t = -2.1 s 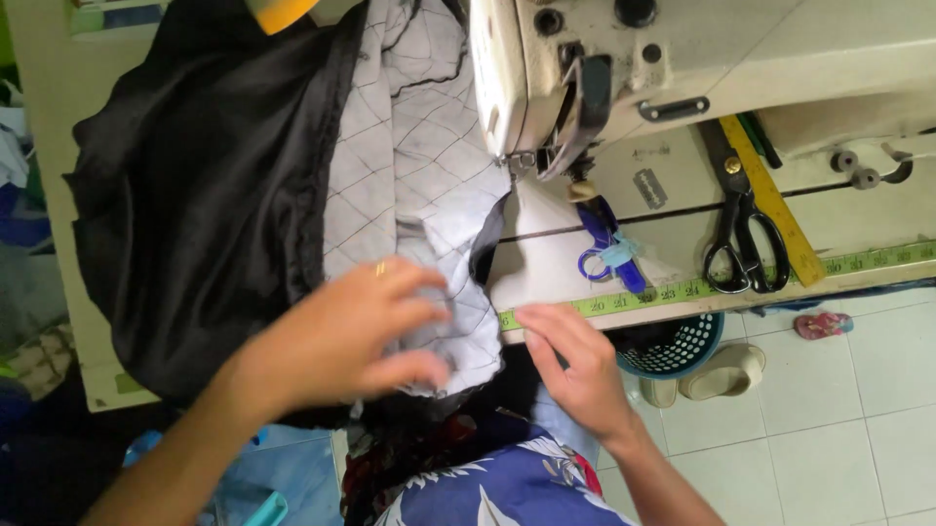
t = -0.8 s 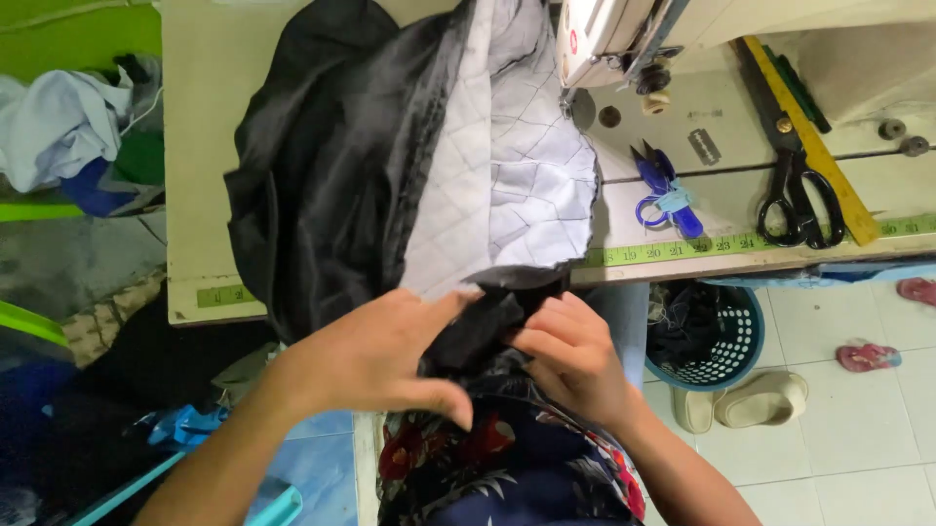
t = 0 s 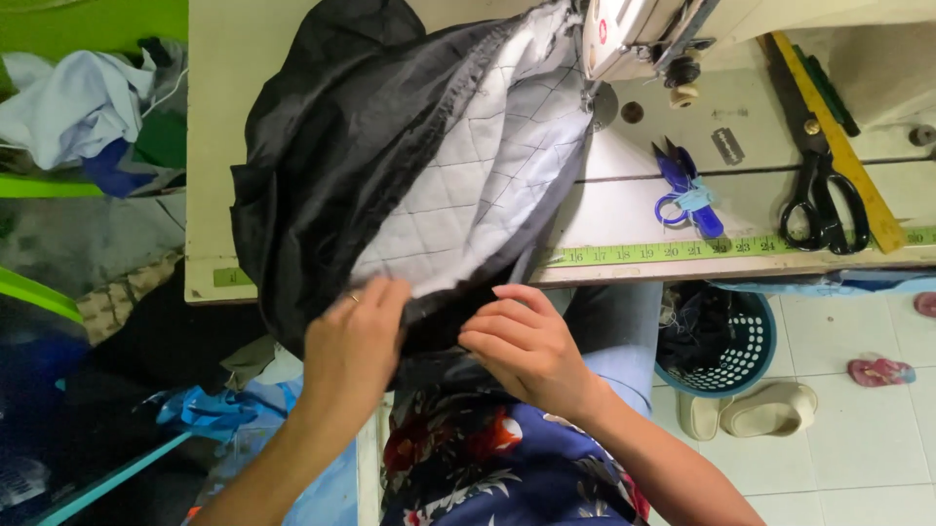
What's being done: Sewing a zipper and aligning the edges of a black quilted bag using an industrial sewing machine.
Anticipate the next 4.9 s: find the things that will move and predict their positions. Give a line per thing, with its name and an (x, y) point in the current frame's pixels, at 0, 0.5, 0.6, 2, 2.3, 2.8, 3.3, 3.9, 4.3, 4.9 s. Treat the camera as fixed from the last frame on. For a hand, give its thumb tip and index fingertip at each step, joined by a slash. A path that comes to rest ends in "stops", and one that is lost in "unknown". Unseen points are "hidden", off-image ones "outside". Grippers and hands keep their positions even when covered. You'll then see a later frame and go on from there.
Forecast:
black bag with white quilted lining: (409, 183) (416, 176) (420, 176) (415, 210) (425, 212) (419, 213) stops
left hand: (397, 310)/(403, 305) (461, 353)/(454, 289) (476, 332)/(475, 287) (452, 348)/(464, 349) (481, 377)/(485, 370) (478, 391)/(485, 387) (457, 395)/(471, 388) (443, 388)/(458, 381) (464, 375)/(466, 365) (425, 355)/(419, 342)
right hand: (468, 348)/(463, 345) (499, 353)/(490, 346) (508, 354)/(500, 342) (502, 393)/(506, 394) (510, 399)/(521, 410) (504, 400)/(508, 415) (495, 407)/(494, 416) (483, 400)/(491, 414) (464, 395)/(472, 408) (480, 396)/(496, 414)

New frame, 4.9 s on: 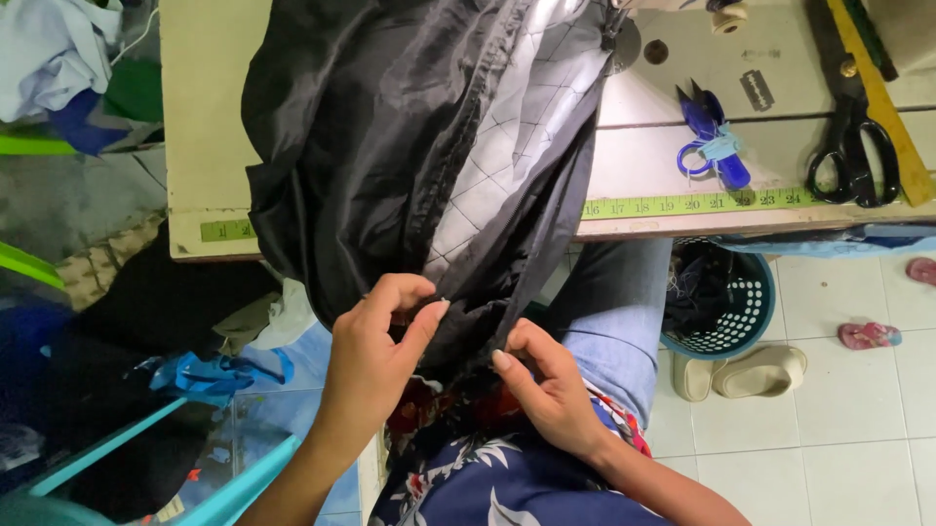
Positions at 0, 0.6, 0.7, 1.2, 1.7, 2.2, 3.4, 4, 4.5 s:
black bag with white quilted lining: (427, 158) (424, 164) (423, 165) (427, 164) (422, 164) (417, 164) (423, 129) (398, 57) (393, 43)
left hand: (440, 309)/(433, 295) (417, 280)/(414, 271) (426, 284)/(419, 270) (454, 317)/(474, 316) (466, 332)/(488, 325) (465, 343)/(487, 330) (434, 281)/(445, 273) (376, 238)/(402, 253) (365, 211)/(363, 211)
right hand: (498, 353)/(515, 371) (481, 348)/(493, 361) (483, 349)/(497, 364) (508, 357)/(516, 372) (495, 349)/(506, 361) (499, 342)/(504, 359) (524, 276)/(514, 253) (544, 119)/(532, 112) (560, 93)/(538, 91)

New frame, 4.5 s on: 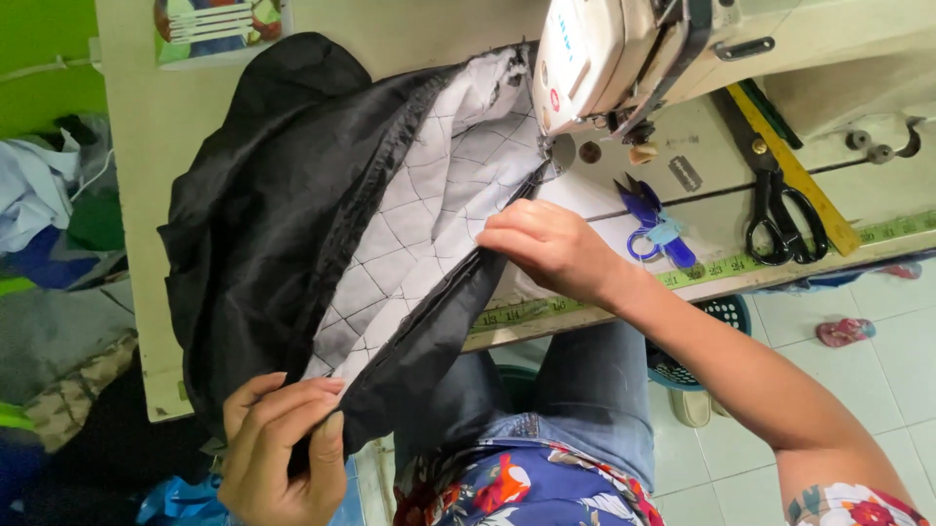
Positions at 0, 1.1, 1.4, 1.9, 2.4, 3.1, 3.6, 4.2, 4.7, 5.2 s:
black bag with white quilted lining: (344, 237) (352, 237) (367, 234) (398, 235) (399, 241) (390, 227) (387, 219) (386, 206) (384, 181) (378, 169)
left hand: (338, 409)/(336, 401) (380, 427)/(379, 428) (384, 422)/(390, 429) (465, 431)/(483, 429) (510, 250)/(531, 192) (551, 229)/(565, 212) (550, 240)/(571, 219) (551, 204)/(568, 186) (542, 177)/(559, 160) (537, 173)/(551, 167)
right hand: (504, 241)/(484, 239) (504, 258)/(519, 261) (515, 262)/(527, 265) (562, 278)/(556, 277) (593, 287)/(576, 276) (579, 289)/(565, 278) (577, 279)/(566, 275) (576, 247)/(568, 240) (567, 217)/(559, 210) (561, 203)/(555, 196)

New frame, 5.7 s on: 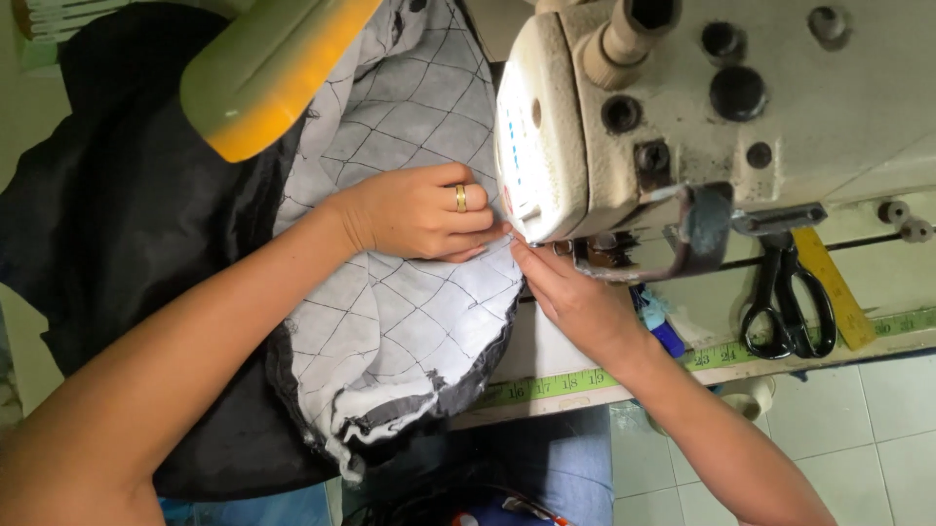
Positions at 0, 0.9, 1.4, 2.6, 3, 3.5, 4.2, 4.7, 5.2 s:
black bag with white quilted lining: (266, 234) (285, 318) (286, 319) (273, 330) (289, 324) (296, 319) (300, 322) (293, 328) (298, 358)
left hand: (485, 247)/(495, 230) (469, 469)/(477, 444) (464, 461)/(463, 449) (433, 426)/(410, 442) (484, 483)/(493, 498) (481, 497)/(489, 487) (493, 512)/(503, 497) (494, 510)/(501, 500) outside
right hand: (526, 268)/(506, 249) (504, 447)/(487, 443) (468, 443)/(467, 420) (438, 442)/(451, 460) (511, 476)/(514, 454) (496, 456)/(505, 460) (510, 477)/(509, 485) (527, 479)/(508, 475) (544, 511)/(518, 480)

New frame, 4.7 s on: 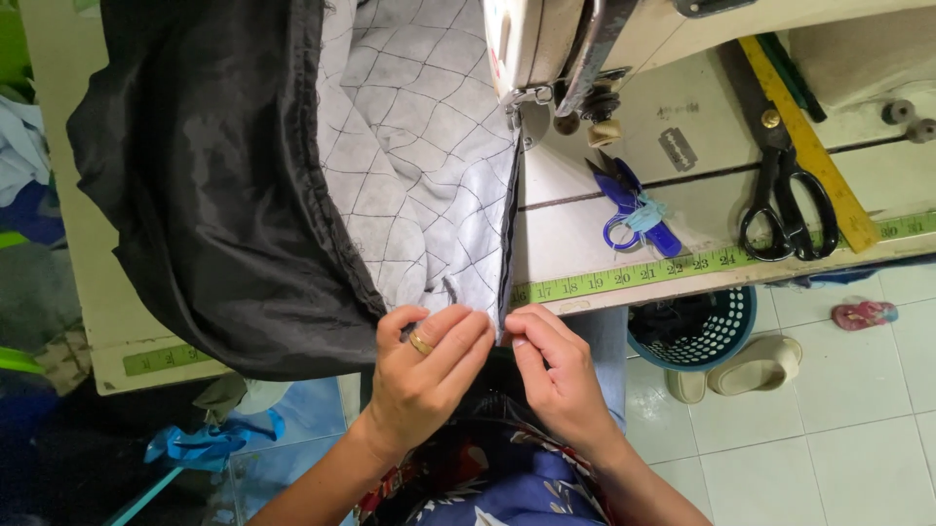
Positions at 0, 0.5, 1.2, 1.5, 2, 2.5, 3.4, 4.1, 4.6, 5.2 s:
black bag with white quilted lining: (304, 172) (307, 176) (313, 155) (315, 148) (307, 151) (300, 154) (298, 112) (286, 90) (284, 84) (294, 95)
left hand: (484, 335)/(491, 333) (499, 336)/(506, 344) (494, 248)/(485, 247) (493, 244)/(483, 243) (500, 270)/(525, 225) (495, 252)/(518, 221) (497, 176)/(509, 155) (492, 141)/(498, 125) (470, 180)/(493, 163) (511, 205)/(515, 199)
right hand: (520, 334)/(503, 333) (530, 336)/(508, 319) (546, 329)/(523, 322) (545, 328)/(525, 320) (532, 325)/(521, 312) (527, 311)/(522, 304) (525, 237)/(520, 230) (523, 201)/(513, 191) (532, 188)/(521, 188) (532, 204)/(523, 191)

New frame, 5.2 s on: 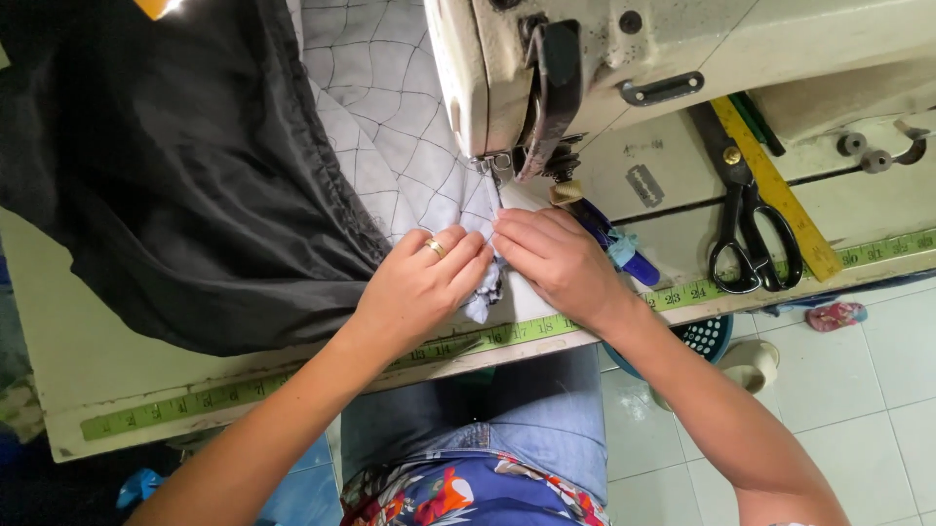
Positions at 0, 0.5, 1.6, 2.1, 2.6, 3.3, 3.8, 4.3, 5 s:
black bag with white quilted lining: (249, 161) (253, 162) (236, 141) (236, 135) (236, 133) (192, 102) (168, 62) (138, 123) (139, 146)
blue thread snips: (616, 244) (616, 244) (616, 244) (616, 244) (616, 244) (616, 244) (616, 244) (616, 244) (492, 276)
left hand: (478, 261)/(482, 252) (476, 246)/(478, 238) (451, 173)/(459, 167) (447, 159)/(454, 163) (428, 146)/(447, 152) (424, 174)/(455, 156) (419, 201)/(446, 168) (420, 336)/(416, 254) (452, 217)/(447, 223)
right hand: (501, 254)/(492, 240) (501, 259)/(487, 239) (514, 206)/(477, 176) unknown

